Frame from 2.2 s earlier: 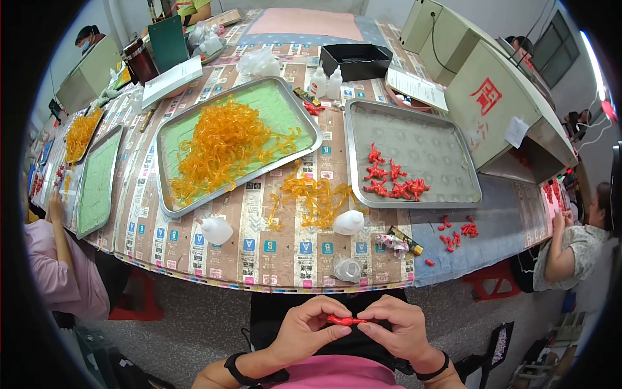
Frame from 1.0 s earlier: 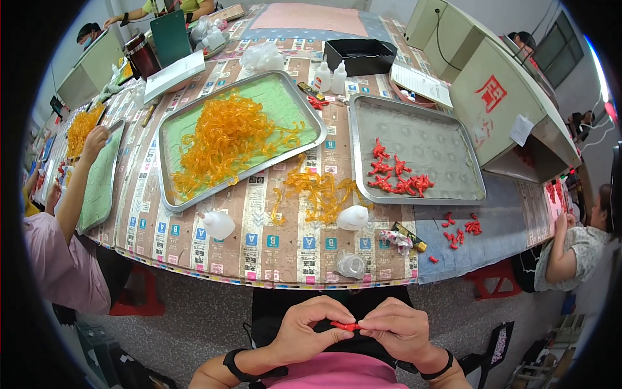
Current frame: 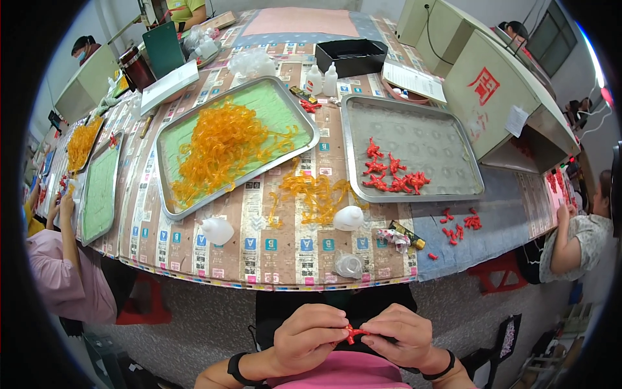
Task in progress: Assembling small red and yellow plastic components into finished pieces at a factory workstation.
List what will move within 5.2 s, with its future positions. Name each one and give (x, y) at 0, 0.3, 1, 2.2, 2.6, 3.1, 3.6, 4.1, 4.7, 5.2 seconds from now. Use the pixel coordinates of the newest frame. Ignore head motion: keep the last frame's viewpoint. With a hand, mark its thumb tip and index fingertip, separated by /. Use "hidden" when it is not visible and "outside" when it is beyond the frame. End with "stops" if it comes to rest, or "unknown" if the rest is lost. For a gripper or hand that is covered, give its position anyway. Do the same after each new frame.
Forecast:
red plastic toy figure: (353, 334) (355, 337) (360, 324) (363, 323) (363, 322) (362, 318) (365, 317) (370, 317) (365, 318) (363, 323)
left hand: (346, 335)/(347, 331) (346, 337)/(349, 336) (353, 332)/(358, 319) (355, 329)/(361, 319) (361, 337)/(362, 315) (352, 322)/(361, 307) (352, 315)/(362, 307) (360, 315)/(369, 309) (362, 324)/(365, 308) (360, 331)/(363, 312)
right hand: (363, 339)/(366, 325) (364, 340)/(367, 330) (374, 333)/(373, 318) (382, 324)/(382, 312) (381, 325)/(380, 313) (379, 322)/(379, 311) (381, 318)/(380, 311) (384, 316)/(384, 311) (379, 325)/(380, 315) (378, 331)/(377, 321)

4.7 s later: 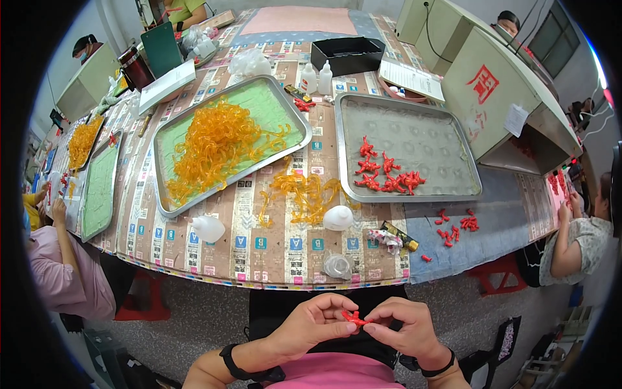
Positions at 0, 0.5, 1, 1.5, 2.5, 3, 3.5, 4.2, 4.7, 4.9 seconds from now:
red plastic toy figure: (354, 319) (350, 325) (435, 187) (426, 177) (426, 177) (411, 180) (413, 171) (433, 173) stops
left hand: (350, 325)/(354, 309) (348, 332)/(352, 313) (337, 330)/(344, 307) (320, 323)/(325, 306) (319, 295)/(321, 295) (326, 300)/(329, 300) (329, 305)/(334, 308) (319, 297)/(323, 298) (310, 291)/(310, 292) (315, 293)/(318, 293)
right hand: (368, 327)/(368, 317) (365, 333)/(365, 323) (445, 196)/(447, 193) (470, 208)/(472, 205) (460, 203)/(460, 199) (420, 187)/(418, 182) (421, 187)/(422, 180) (504, 197)/(505, 190) (488, 144)/(490, 134) (480, 130)/(482, 126)

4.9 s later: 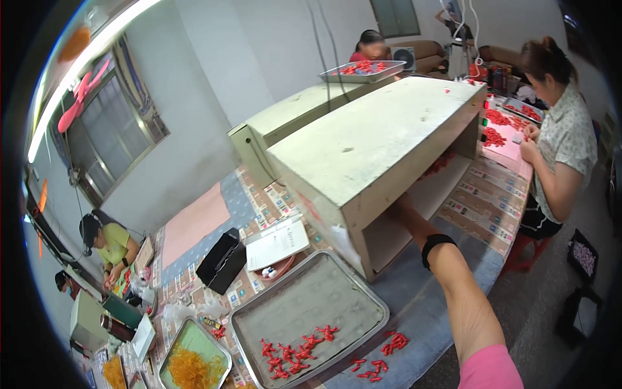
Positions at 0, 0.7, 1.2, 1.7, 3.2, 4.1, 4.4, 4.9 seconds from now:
red plastic toy body: hidden (408, 304) outside outside outside outside stops
small red plastic limb piece: hidden hidden hidden hidden (388, 345) outside outside outside
right hand: (379, 202)/(379, 192) (418, 307)/(408, 300) outside outside (397, 344)/(390, 339) outside outside outside

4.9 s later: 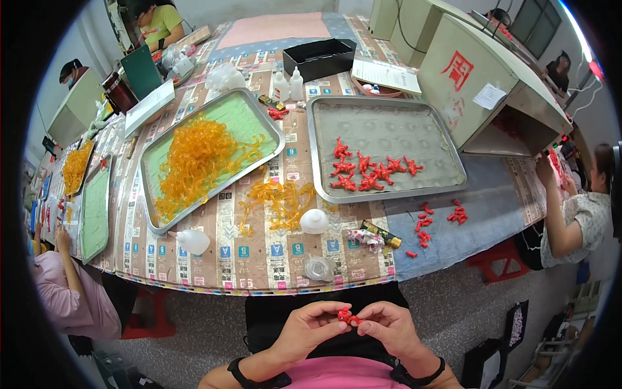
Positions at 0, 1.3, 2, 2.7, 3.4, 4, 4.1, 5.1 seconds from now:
red plastic toy body: (345, 315) (346, 324) (343, 325) (325, 321) (312, 315) (312, 311) (312, 310) (318, 316)
small red plastic limb piece: (356, 321) (354, 325) (351, 325) (344, 318) (330, 272) (331, 289) (328, 294) (325, 317)
left hand: (342, 324)/(347, 307) (346, 331)/(348, 319) (343, 334)/(347, 318) (327, 330)/(327, 315) (314, 325)/(314, 309) (311, 320)/(312, 304) (311, 320)/(313, 304) (318, 325)/(318, 310)
right hand: (362, 324)/(358, 316) (357, 330)/(359, 324) (352, 333)/(355, 322) (346, 326)/(350, 319) (344, 286)/(333, 275) (341, 296)/(335, 289) (339, 300)/(334, 293) (329, 325)/(331, 316)

